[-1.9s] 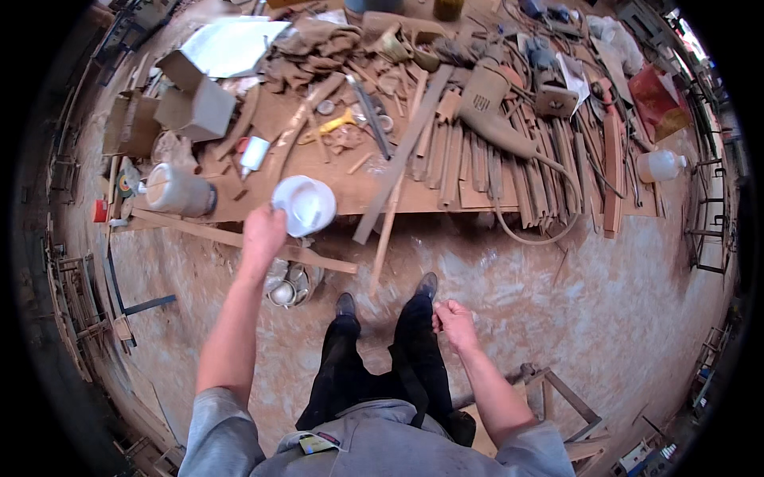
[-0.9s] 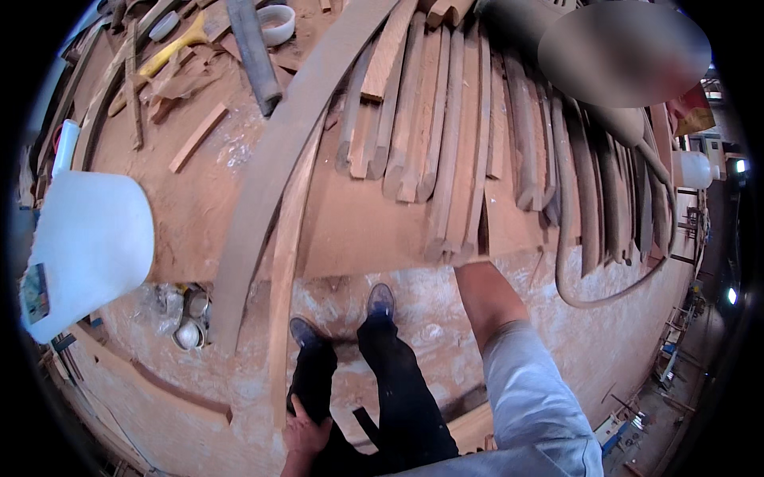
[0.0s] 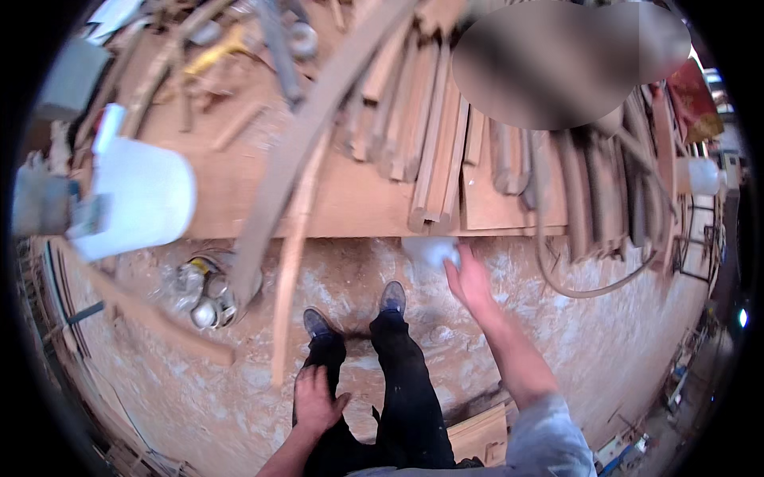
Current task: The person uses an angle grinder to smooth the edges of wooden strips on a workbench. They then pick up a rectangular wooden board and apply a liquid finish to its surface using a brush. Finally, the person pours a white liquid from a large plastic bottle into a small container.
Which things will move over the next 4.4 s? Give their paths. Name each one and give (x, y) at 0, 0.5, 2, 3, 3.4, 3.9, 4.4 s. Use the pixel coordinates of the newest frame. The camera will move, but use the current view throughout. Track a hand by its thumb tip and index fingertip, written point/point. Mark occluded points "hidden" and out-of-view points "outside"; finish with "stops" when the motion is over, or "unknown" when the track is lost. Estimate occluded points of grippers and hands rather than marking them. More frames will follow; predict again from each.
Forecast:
large white plastic bottle: (431, 250) hidden (69, 389) (64, 353) (72, 352) (107, 349) (123, 329)
left hand: (349, 397)/(322, 368) outside (67, 346)/(121, 316) (63, 383)/(75, 303) (73, 383)/(88, 305) (66, 363)/(96, 299) (82, 321)/(115, 308)

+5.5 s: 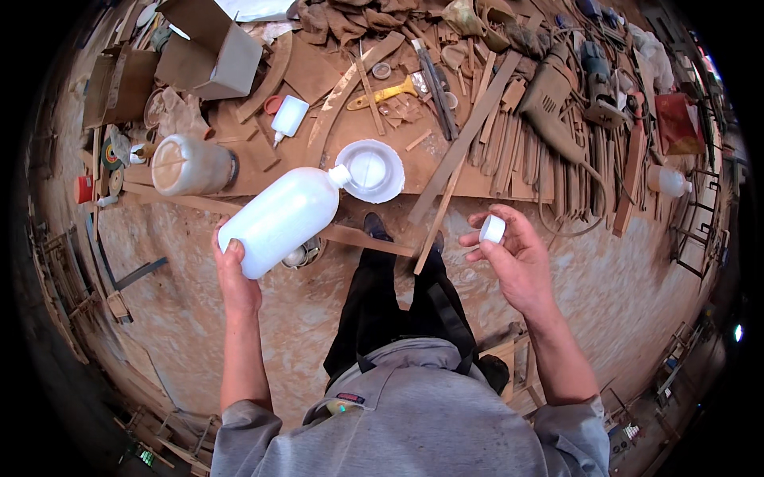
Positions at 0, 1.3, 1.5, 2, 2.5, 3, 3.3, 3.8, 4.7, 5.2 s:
large white plastic bottle: (282, 219) (273, 220) (272, 221) (271, 221) (275, 219) (275, 222) (273, 223) (308, 244) (390, 321) (476, 326)
white bottle cap: (492, 229) (493, 228) (493, 227) (494, 226) (491, 222) (490, 218) (486, 217) (433, 225) (475, 323) (559, 311)
left hand: (236, 242)/(229, 217) (227, 246)/(213, 218) (226, 247)/(212, 217) (224, 247)/(209, 217) (217, 243)/(227, 215) (211, 245)/(231, 219) (213, 247)/(238, 220) (243, 258)/(274, 226) (313, 298)/(358, 290) (401, 308)/(440, 305)
right hand: (483, 243)/(487, 206) (484, 243)/(486, 206) (484, 243)/(486, 206) (484, 242)/(486, 205) (486, 234)/(485, 202) (485, 228)/(485, 201) (480, 227)/(480, 201) (429, 248)/(420, 198) (475, 332)/(459, 304) (543, 317)/(545, 293)

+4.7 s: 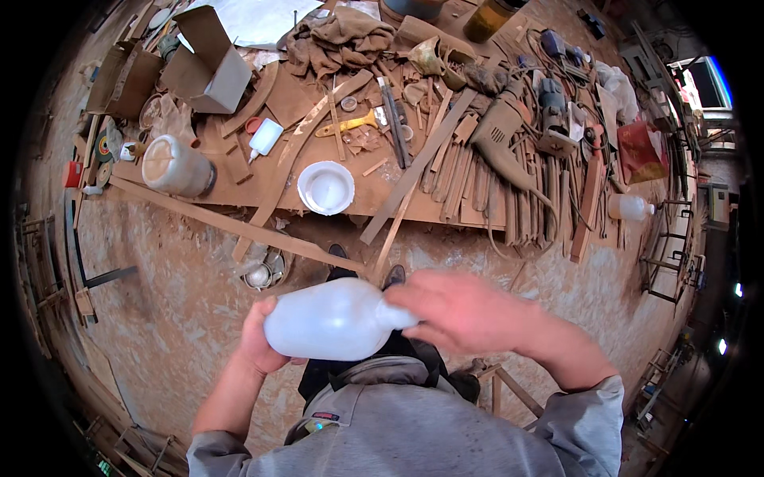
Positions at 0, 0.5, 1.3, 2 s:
large white plastic bottle: (333, 320) (417, 332) (459, 373) (461, 335)
white bottle cap: (407, 316) (497, 313) hidden hidden
left hand: (267, 298)/(309, 298) (348, 317)/(387, 317) (394, 330)/(429, 349) (434, 381)/(402, 353)
right hand: (408, 326)/(392, 298) (480, 317)/(481, 296) (526, 395)/(531, 367) (532, 258)/(524, 289)

